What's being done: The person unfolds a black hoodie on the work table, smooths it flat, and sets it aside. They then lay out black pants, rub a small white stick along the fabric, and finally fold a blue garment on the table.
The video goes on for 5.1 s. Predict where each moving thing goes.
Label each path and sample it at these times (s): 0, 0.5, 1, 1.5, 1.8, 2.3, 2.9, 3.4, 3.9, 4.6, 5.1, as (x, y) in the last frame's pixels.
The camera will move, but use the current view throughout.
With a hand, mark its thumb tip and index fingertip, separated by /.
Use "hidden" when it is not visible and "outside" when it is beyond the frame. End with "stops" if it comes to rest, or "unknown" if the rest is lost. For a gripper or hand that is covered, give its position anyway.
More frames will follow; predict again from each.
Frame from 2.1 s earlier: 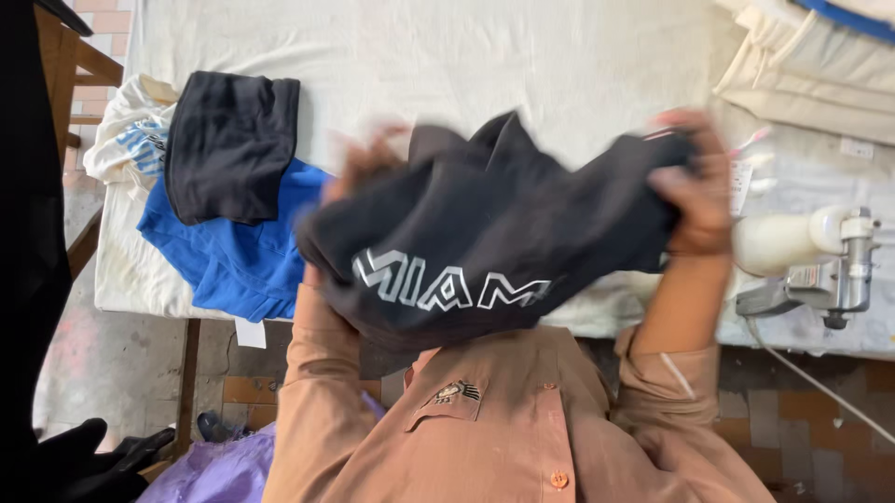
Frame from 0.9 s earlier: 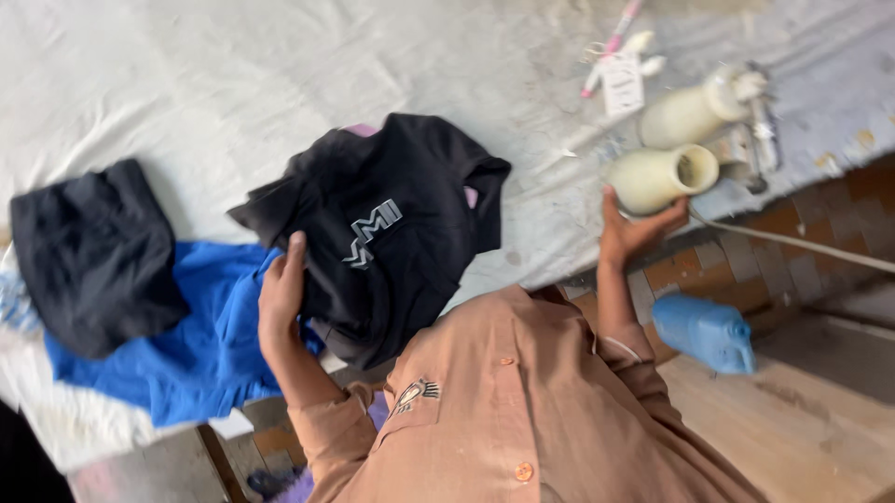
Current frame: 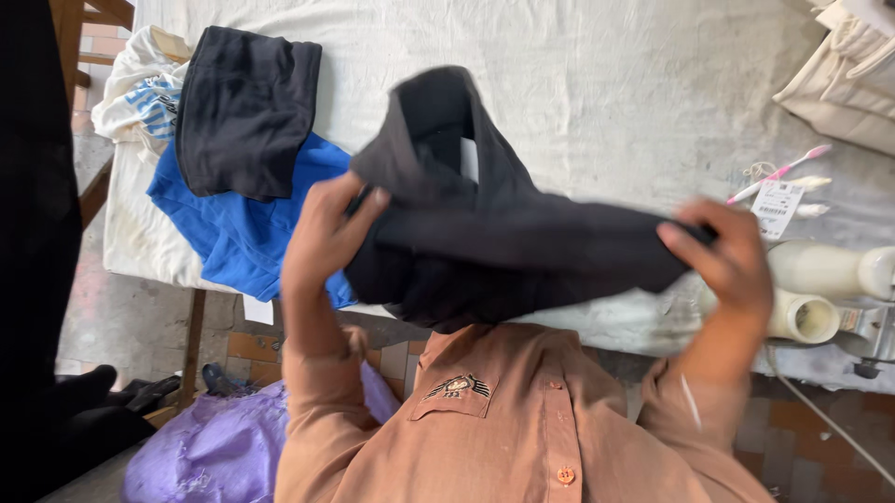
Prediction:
black MIAMI hoodie with pink stripes: (482, 238) (567, 135) (563, 109) (552, 204) (551, 207) (542, 207) (537, 199) (542, 201) (542, 203) (544, 196) (549, 207)
right hand: (670, 229)/(684, 228) (791, 58)/(806, 51) (627, 188)/(638, 192) (632, 337)/(654, 327) (603, 283)/(633, 261) (609, 224)/(656, 195) (608, 225)/(652, 196) (607, 223)/(654, 197) (607, 221)/(653, 197) (608, 223)/(652, 198) (634, 212)/(669, 197)

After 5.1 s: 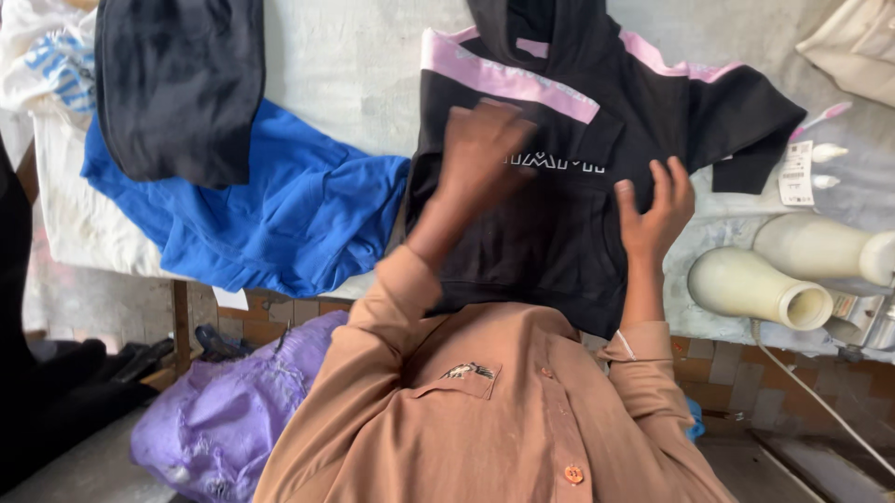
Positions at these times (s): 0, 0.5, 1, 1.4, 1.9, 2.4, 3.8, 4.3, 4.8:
black MIAMI hoodie with pink stripes: (538, 175) (528, 188) (535, 172) (529, 170) (529, 159) (531, 178) (565, 160) (344, 149) (520, 143)
left hand: (521, 176)/(519, 131) (396, 130)/(390, 112) (453, 112)/(452, 93) (387, 100)/(452, 88) (407, 129)/(408, 111) (498, 124)/(476, 86) (494, 287)/(480, 252) (269, 272)/(242, 264) (580, 346)/(615, 299)
right hand: (630, 180)/(668, 162) (788, 113)/(777, 142) (719, 111)/(738, 121) (570, 169)/(554, 143) (623, 194)/(623, 163) (698, 114)/(715, 104) (414, 70)/(461, 33) unknown

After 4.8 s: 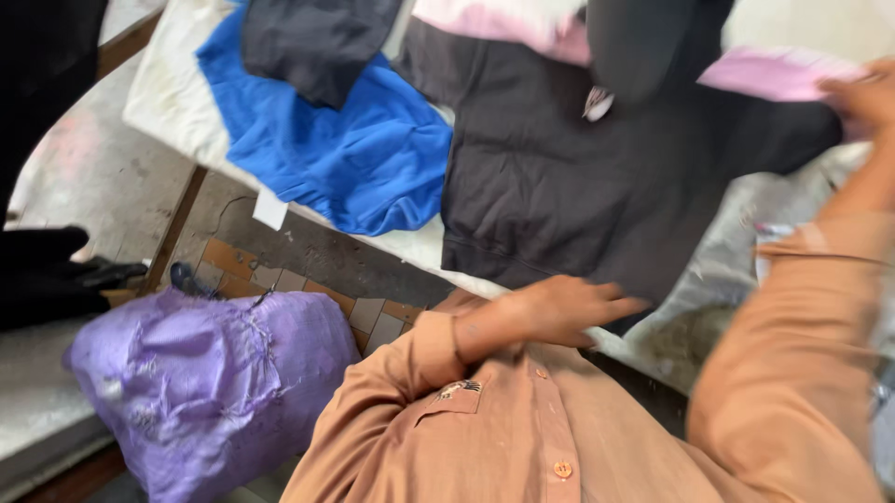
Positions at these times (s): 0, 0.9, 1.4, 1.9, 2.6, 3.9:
black MIAMI hoodie with pink stripes: (587, 161) (588, 176) (578, 187) (579, 187) (593, 169) (569, 201)
left hand: (596, 341)/(640, 306) (523, 65)/(509, 38) (371, 60)/(369, 39) (336, 39)/(323, 26) (373, 26)/(374, 10) (432, 262)/(416, 269)
right hand: (850, 41)/(881, 33) (776, 38)/(780, 41) (730, 201)/(759, 187) (769, 166)/(783, 172) (883, 194)/(884, 204) (608, 346)/(626, 355)

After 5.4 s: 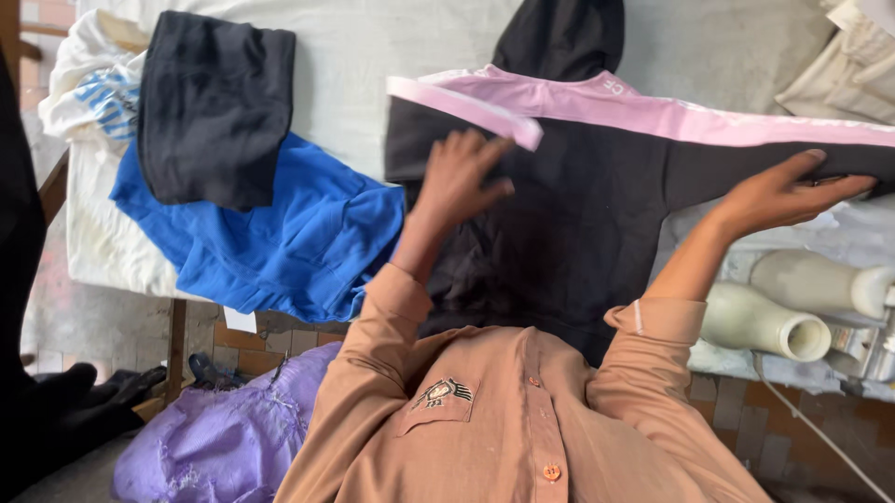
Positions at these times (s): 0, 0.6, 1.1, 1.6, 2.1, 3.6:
black MIAMI hoodie with pink stripes: (545, 196) (526, 190) (548, 195) (535, 206) (523, 212) (524, 223)
left hand: (493, 184)/(497, 138) (467, 185)/(467, 156) outside (469, 175)/(480, 160) (460, 159)/(466, 148) (436, 317)/(404, 299)
right hand: (826, 151)/(880, 166) (592, 180)/(597, 161) outside (611, 198)/(617, 179) (573, 184)/(569, 180) (601, 342)/(603, 351)

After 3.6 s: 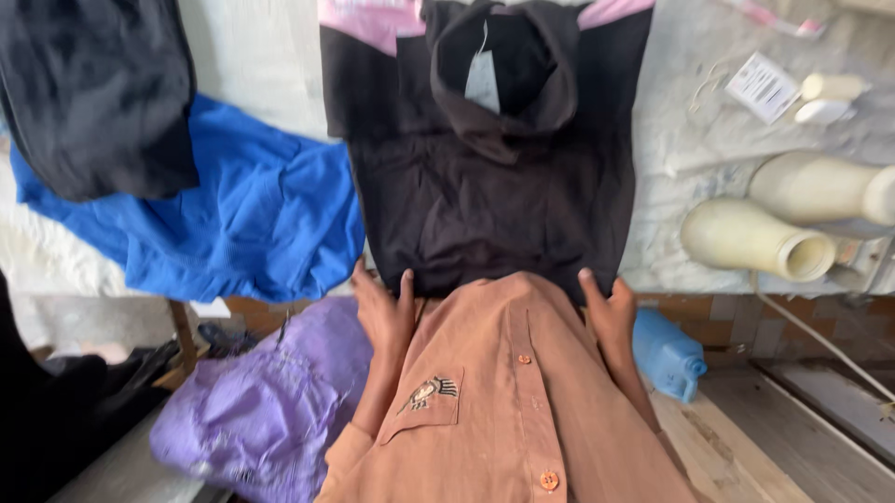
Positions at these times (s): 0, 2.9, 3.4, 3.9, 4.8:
black pants: (98, 91) hidden hidden (133, 39) (455, 134)
left hand: (409, 273)/(372, 257) (519, 87)/(503, 70) (202, 284)/(206, 281) (262, 96)/(220, 68) (336, 117)/(340, 135)

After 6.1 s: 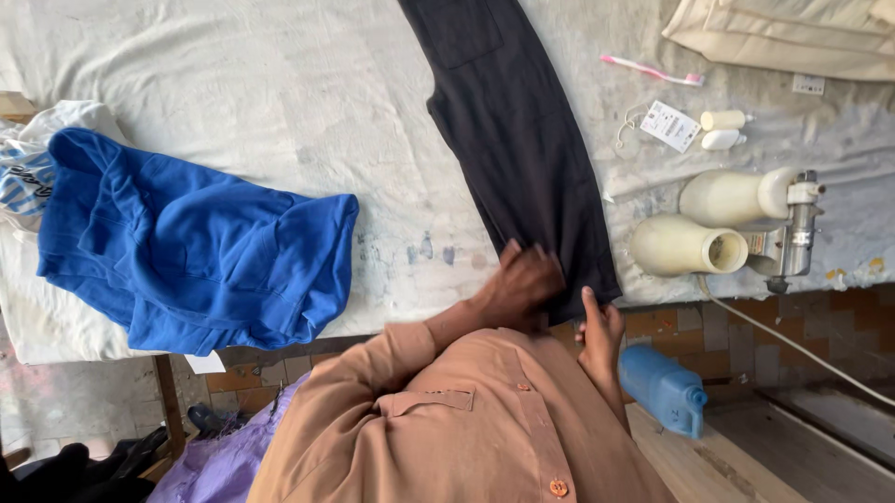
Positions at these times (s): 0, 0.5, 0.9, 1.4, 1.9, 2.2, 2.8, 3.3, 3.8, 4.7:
black pants: (510, 126) (458, 136) (436, 163) (543, 93) (475, 159) (474, 150) (479, 149) (481, 129) (472, 117) (462, 95)
left hand: (544, 299)/(561, 269) (446, 90)/(437, 90) (472, 19)/(460, 9) outside (437, 150)/(413, 119) (480, 303)/(477, 308) (473, 290)/(468, 300) (374, 221)/(378, 220) outside outside
right hand: (586, 289)/(588, 306) (455, 324)/(444, 296) (556, 402)/(569, 386) (613, 339)/(577, 321) (518, 337)/(517, 336) (495, 308)/(512, 316) (543, 272)/(546, 273) (599, 280)/(607, 281) outside outside

